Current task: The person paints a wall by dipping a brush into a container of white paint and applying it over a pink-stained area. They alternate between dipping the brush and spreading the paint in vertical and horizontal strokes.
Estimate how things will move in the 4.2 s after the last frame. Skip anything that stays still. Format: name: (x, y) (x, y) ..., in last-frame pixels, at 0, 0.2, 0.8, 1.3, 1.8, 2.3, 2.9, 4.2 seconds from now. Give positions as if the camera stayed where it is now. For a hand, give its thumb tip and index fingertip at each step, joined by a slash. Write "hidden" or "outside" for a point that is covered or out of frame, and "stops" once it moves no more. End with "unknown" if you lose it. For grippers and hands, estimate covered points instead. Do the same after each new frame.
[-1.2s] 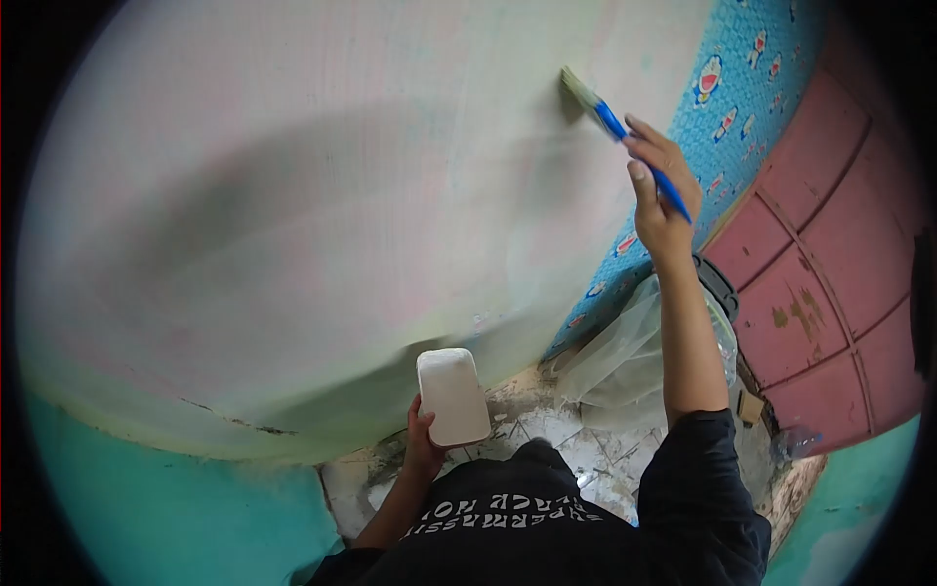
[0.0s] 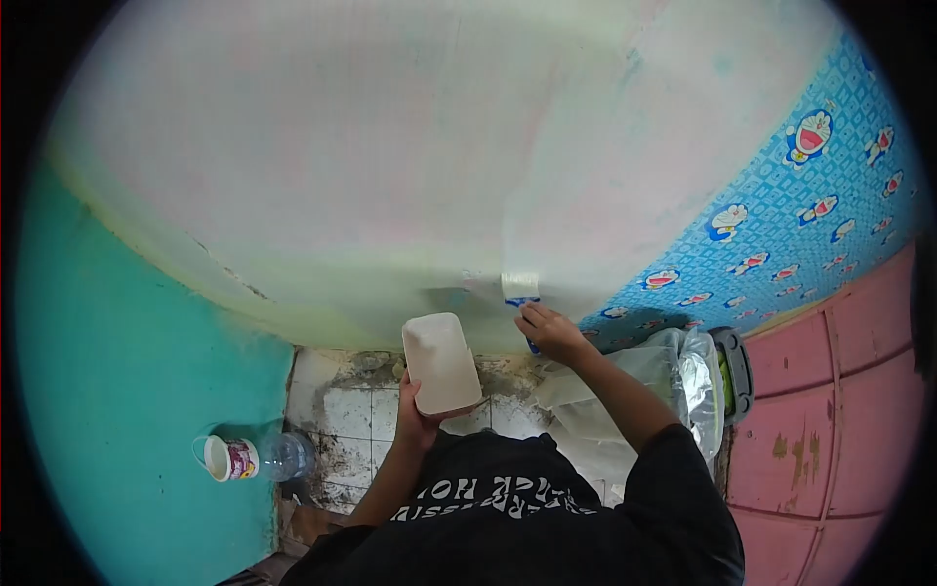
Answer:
blue-handled paintbrush: (524, 306) (539, 270) (530, 302) (519, 327) (590, 256) (526, 316) stops
rectangular plastic paint container: (441, 365) (437, 367) (452, 378) (441, 394) (444, 384) (435, 394) (430, 391) (431, 384)
left hand: (417, 380)/(427, 360) (413, 384)/(420, 364) (430, 394)/(433, 373) (423, 411)/(420, 391) (426, 401)/(425, 383) (416, 409)/(410, 391) (411, 409)/(407, 389) (414, 401)/(417, 381)
right hand: (530, 334)/(519, 317) (560, 289)/(541, 278) (536, 328)/(528, 315) (525, 346)/(518, 339) (594, 301)/(581, 281) (529, 334)/(523, 328) (542, 347)/(532, 339) (536, 342)/(527, 333)

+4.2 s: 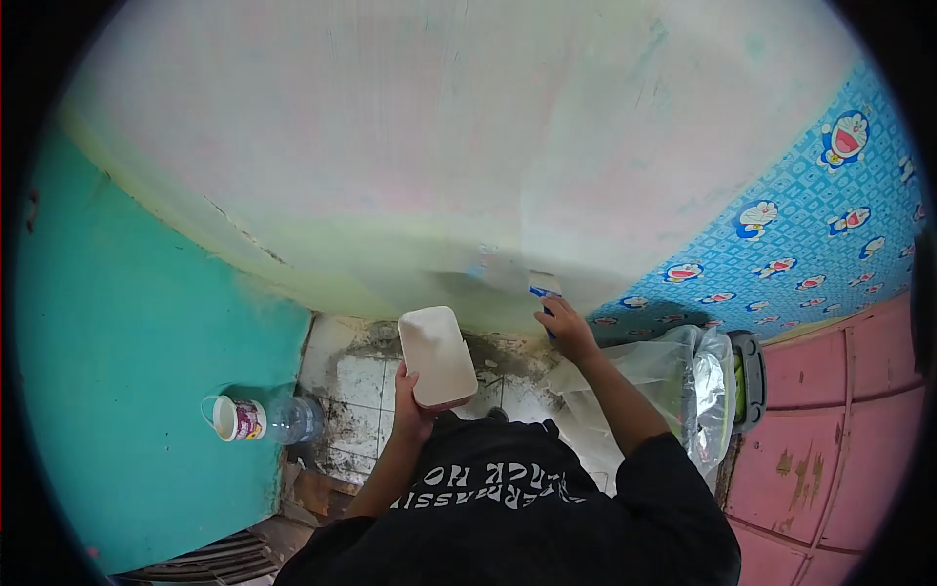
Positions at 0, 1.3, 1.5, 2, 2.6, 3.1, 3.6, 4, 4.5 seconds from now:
blue-handled paintbrush: (546, 300) outside (608, 173) hidden (651, 54) hidden hidden (648, 120) hidden
rectangular plastic paint container: (436, 357) (437, 346) (431, 335) (413, 335) (416, 330) (450, 324) (478, 346) (477, 349) (432, 335)
left hand: (416, 373)/(423, 353) (411, 358)/(428, 338) (407, 350)/(419, 329) (385, 346)/(405, 323) (388, 340)/(410, 319) (425, 340)/(437, 315) (459, 364)/(465, 340) (457, 367)/(459, 345) (411, 351)/(422, 329)
right hand: (548, 325)/(540, 315) (772, 24)/outside (607, 229)/(585, 214) unknown

